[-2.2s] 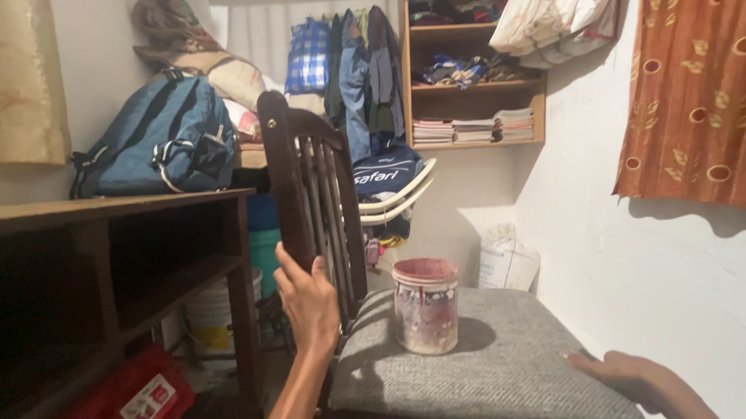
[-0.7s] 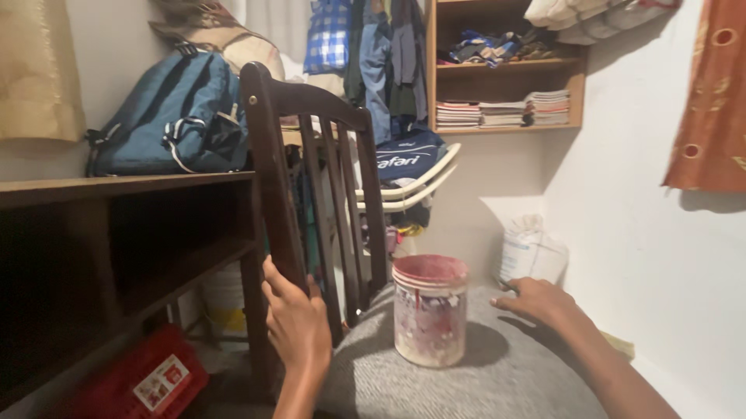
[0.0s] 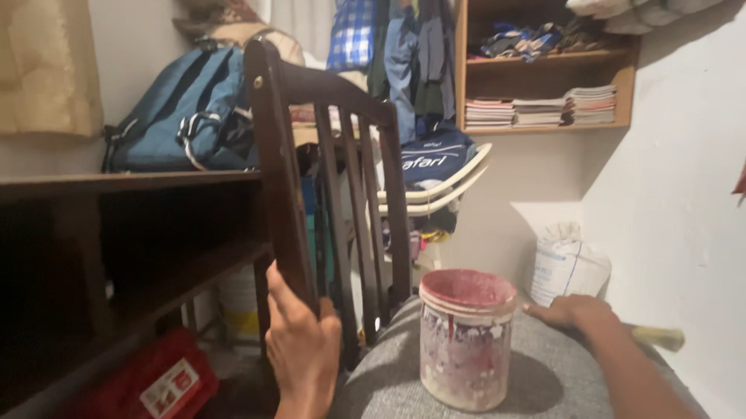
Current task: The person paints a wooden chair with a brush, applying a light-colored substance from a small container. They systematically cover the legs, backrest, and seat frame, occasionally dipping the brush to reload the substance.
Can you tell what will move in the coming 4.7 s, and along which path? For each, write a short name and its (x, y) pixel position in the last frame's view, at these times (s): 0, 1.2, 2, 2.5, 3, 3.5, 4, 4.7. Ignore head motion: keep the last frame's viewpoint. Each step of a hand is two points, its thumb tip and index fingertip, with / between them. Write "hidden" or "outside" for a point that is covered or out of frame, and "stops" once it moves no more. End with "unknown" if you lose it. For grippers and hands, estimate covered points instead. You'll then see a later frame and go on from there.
dark wooden chair with grey seat: (394, 338) (401, 337) (406, 345) (412, 328) stops
small pink-stained plastic paint tub: (465, 340) (457, 351) (435, 368) (435, 368) (465, 321) (450, 322) (362, 315) (228, 329)
black-handled paintbrush: (629, 332) (686, 362) (674, 307) (604, 211) (543, 225) (471, 268) (411, 280) (334, 126)
left hand: (322, 298)/(268, 258) (314, 276)/(272, 236) (324, 276)/(273, 240) (448, 334)/(385, 247) (509, 346)/(407, 260) (499, 342)/(398, 272) (427, 330)/(310, 270) (291, 348)/(205, 257)
right hand: (529, 305)/(559, 307) (595, 341)/(635, 358) (647, 304)/(653, 321) (604, 121)/(594, 122) (576, 146)/(565, 206) (458, 277)/(478, 275) (404, 287)/(403, 274) (349, 125)/(350, 117)

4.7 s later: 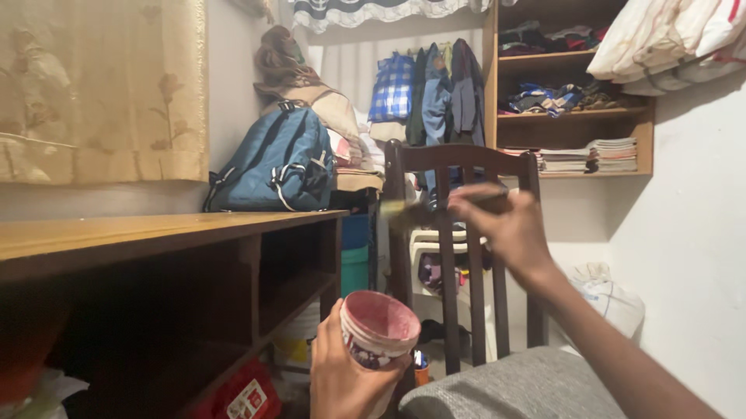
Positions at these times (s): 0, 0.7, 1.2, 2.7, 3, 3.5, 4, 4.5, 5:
small pink-stained plastic paint tub: (377, 343) (369, 301) (362, 301) (374, 323) (377, 318) (368, 326) (357, 360) (372, 359) (377, 346)
black-handled paintbrush: (443, 206) (444, 141) (434, 164) (446, 225) (442, 239) (430, 261) (444, 257) (433, 291) (440, 253)
left hand: (408, 360)/(341, 292) (400, 307)/(337, 249) (392, 300)/(326, 251) (399, 318)/(338, 273) (404, 309)/(341, 270) (393, 315)/(337, 280) (384, 346)/(318, 313) (397, 348)/(336, 308) (402, 337)/(343, 296)
right hand: (456, 206)/(453, 200) (452, 133)/(452, 130) (438, 158)/(439, 152) (458, 228)/(456, 221) (451, 234)/(450, 228) (437, 263)/(434, 258) (451, 253)/(450, 245) (433, 285)/(433, 283) (444, 255)/(444, 247)

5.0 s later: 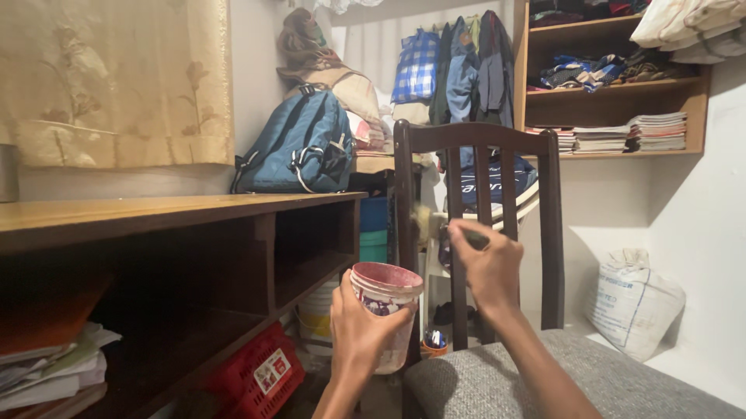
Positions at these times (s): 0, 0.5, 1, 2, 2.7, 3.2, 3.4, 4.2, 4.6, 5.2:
small pink-stained plastic paint tub: (384, 314) (378, 295) (376, 285) (383, 315) (374, 335) (376, 341) (379, 345) (367, 331) stops
black-handled paintbrush: (450, 229) (437, 214) (440, 151) (452, 302) (444, 320) (445, 298) (439, 330) (443, 266) (437, 322) (441, 270)
left hand: (409, 308)/(354, 268) (404, 289)/(348, 247) (402, 282)/(348, 235) (412, 307)/(349, 269) (403, 325)/(340, 290) (403, 332)/(345, 295) (406, 335)/(345, 295) (396, 323)/(335, 287) (399, 319)/(339, 285) (401, 323)/(342, 285)
right hand: (453, 231)/(454, 224) (441, 211)/(439, 203) (446, 151)/(446, 144) (456, 308)/(453, 300) (448, 324)/(443, 316) (457, 308)/(451, 297) (446, 335)/(436, 325) (443, 276)/(440, 266) (440, 323)/(431, 314) (444, 273)/(437, 262)

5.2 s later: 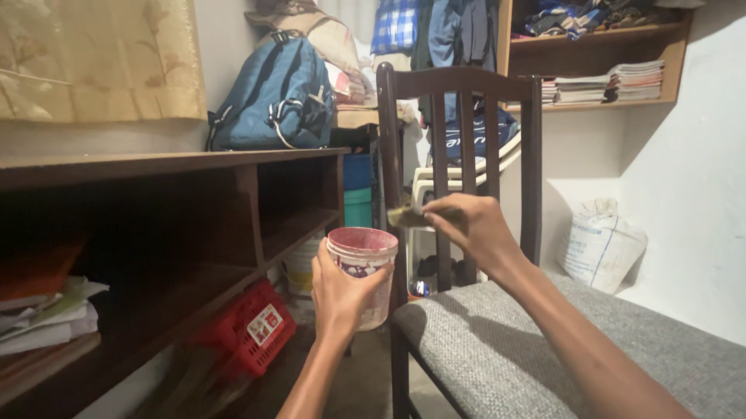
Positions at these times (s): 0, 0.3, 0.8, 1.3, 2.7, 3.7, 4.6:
small pink-stained plastic paint tub: (360, 277) (360, 277) (365, 285) (378, 291) (360, 297) (361, 245) (339, 172)
black-handled paintbrush: (427, 216) (419, 244) (431, 267) (433, 259) (434, 234) (434, 160) (422, 62)
left hand: (389, 268)/(329, 235) (388, 268)/(329, 234) (395, 279)/(335, 245) (407, 284)/(346, 248) (386, 290)/(330, 255) (389, 236)/(334, 203) (362, 152)/(319, 139)
right hand: (429, 219)/(423, 209) (423, 249)/(419, 243) (433, 263)/(430, 255) (433, 257)/(432, 251) (444, 236)/(441, 230) (441, 157)/(440, 154) (425, 65)/(433, 51)

